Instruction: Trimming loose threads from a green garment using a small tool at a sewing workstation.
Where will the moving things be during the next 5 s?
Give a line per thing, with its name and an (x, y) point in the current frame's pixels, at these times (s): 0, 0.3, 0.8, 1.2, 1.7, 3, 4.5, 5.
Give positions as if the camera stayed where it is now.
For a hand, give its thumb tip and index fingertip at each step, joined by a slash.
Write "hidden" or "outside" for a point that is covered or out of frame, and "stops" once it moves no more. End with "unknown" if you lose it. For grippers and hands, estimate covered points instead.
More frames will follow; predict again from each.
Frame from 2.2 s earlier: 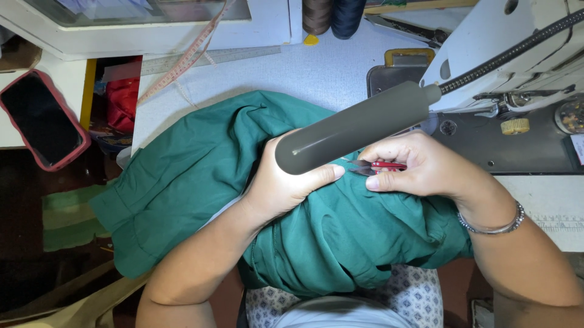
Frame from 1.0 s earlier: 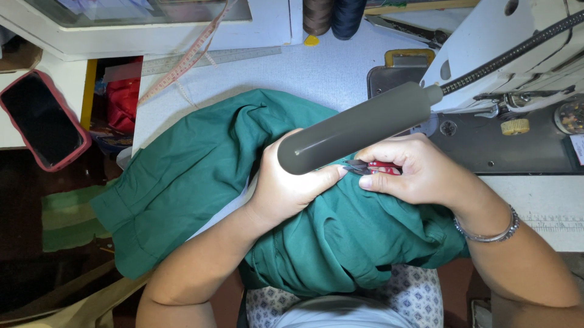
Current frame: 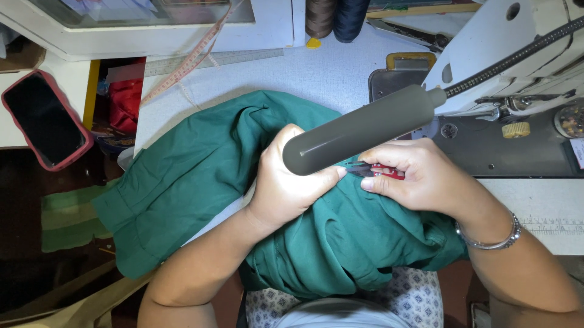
left hand: (334, 168)/(313, 151) (340, 169)/(315, 140) (340, 170)/(315, 140) (341, 171)/(315, 139) (344, 171)/(318, 141) (348, 174)/(320, 141) (347, 170)/(322, 137) (343, 172)/(317, 139)
right hand: (362, 184)/(362, 165) (365, 182)/(361, 167) (370, 185)/(373, 162) (371, 179)/(368, 154) (368, 184)/(359, 159) (362, 183)/(356, 166) stops

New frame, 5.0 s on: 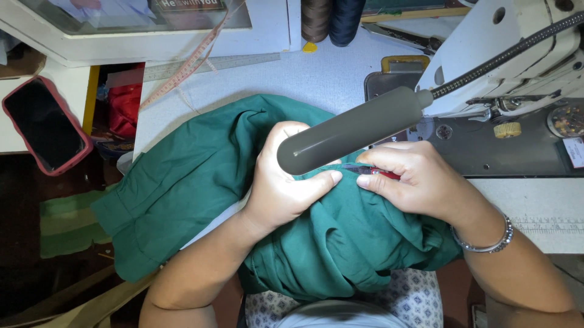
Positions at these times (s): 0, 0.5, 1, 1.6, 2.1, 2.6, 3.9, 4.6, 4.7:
green garment: (306, 223) (304, 224) (305, 225) (304, 225) (304, 224) (300, 219) (297, 243) (311, 258) (312, 261)
red thread snips: (376, 171) (374, 175) (372, 175) (369, 175) (368, 175) hidden (363, 153) hidden hidden
left hand: (339, 172)/(312, 140) (337, 170)/(313, 140) (339, 172)/(316, 141) (340, 173)/(317, 141) (337, 173)/(320, 137) (339, 171)/(325, 143) (296, 215)/(306, 183) (308, 216)/(311, 208) (312, 217)/(313, 208)
right hand: (359, 177)/(351, 169) (356, 181)/(351, 171) (351, 184)/(347, 167) (350, 183)/(347, 166) (348, 180)/(347, 169) (355, 142)/(360, 146) (373, 161)/(366, 149) outside outside

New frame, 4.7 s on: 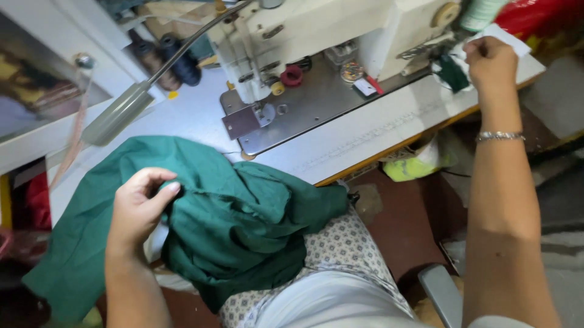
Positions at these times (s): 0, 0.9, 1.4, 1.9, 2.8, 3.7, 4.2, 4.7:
green garment: (192, 217) (173, 229) (161, 222) (139, 223) (137, 224) (141, 244) (145, 228) (143, 228)
red thread snips: hidden (284, 174) (304, 126) (322, 133) stops
left hand: (176, 186)/(173, 179) (135, 196)/(124, 185) (232, 246)/(227, 219) (2, 169)/outside (157, 223)/(124, 219) outside/(13, 128) (73, 153)/(85, 158) (200, 268)/(168, 265)
right hand: (467, 50)/(462, 51) (261, 188)/(267, 189) (303, 137)/(294, 121) (268, 158)/(259, 148) (326, 175)/(308, 178) (204, 257)/(213, 249) (148, 322)/(125, 311) (198, 228)/(170, 219)

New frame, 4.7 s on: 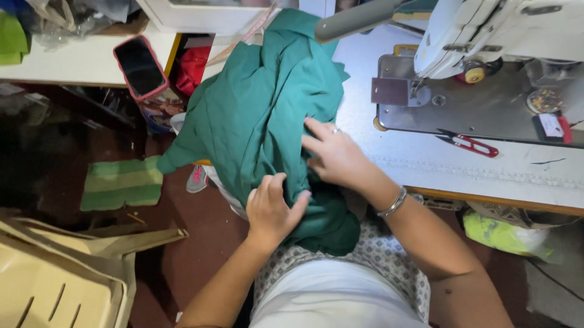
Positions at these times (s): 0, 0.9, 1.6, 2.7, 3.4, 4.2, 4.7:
green garment: (269, 132) (260, 132) (238, 152) (303, 140) (297, 148) (271, 128) (281, 121)
left hand: (298, 192)/(281, 174) (205, 121)/(214, 113) (254, 198)/(209, 179) (300, 75)/(315, 62) (349, 131)/(352, 115) (251, 71)/(258, 38) (394, 81)/(392, 78)
right hand: (310, 159)/(296, 138) (305, 85)/(315, 86) (257, 249)/(243, 238) (431, 156)/(428, 136) (391, 131)/(390, 138) (332, 146)/(331, 136) (420, 137)/(407, 117)

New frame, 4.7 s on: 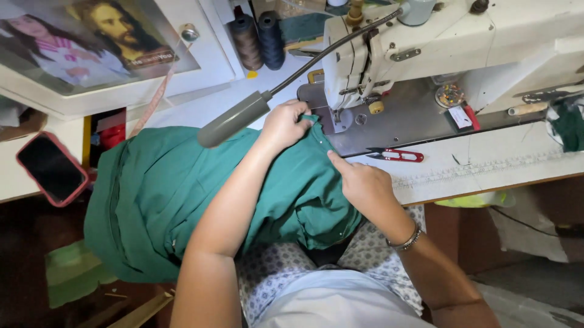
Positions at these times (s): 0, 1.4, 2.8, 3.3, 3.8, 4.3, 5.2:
green garment: (214, 191) (233, 177) (237, 173) (238, 171) (237, 174) (234, 175) (233, 177)
left hand: (309, 121)/(307, 119) (322, 100)/(316, 96) (324, 138)/(337, 129) (324, 137)/(338, 128) (325, 134)/(339, 127) (330, 137)/(337, 131) (331, 141)/(336, 127)
right hand: (348, 172)/(331, 154) (364, 153)/(356, 141) unknown

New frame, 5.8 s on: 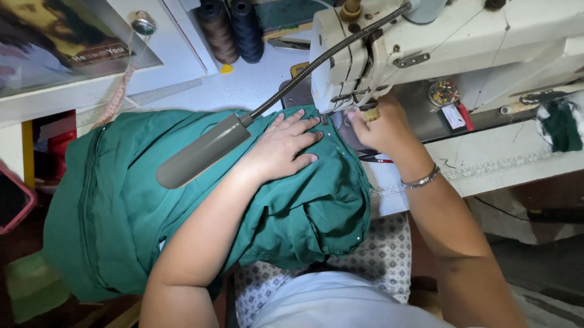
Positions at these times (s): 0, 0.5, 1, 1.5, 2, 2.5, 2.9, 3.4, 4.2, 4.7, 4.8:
green garment: (205, 193) (200, 210) (219, 201) (221, 187) (214, 182) (211, 179) (220, 173) (202, 185) stops
left hand: (315, 158)/(320, 138) (285, 174)/(274, 141) (170, 204)/(155, 185) (215, 131)/(199, 104) (336, 167)/(340, 137) (333, 173)/(333, 144) (340, 171)/(336, 149) (342, 173)/(336, 142) (351, 171)/(330, 135) stops
right hand: (347, 116)/(348, 111) (340, 150)/(339, 147) (343, 159)/(334, 151) (336, 175)/(333, 148) (484, 187)/(478, 177) (478, 183)/(477, 182) outside (445, 166)/(438, 163) (335, 139)/(341, 143) (340, 144)/(345, 146) (350, 147)/(354, 147)

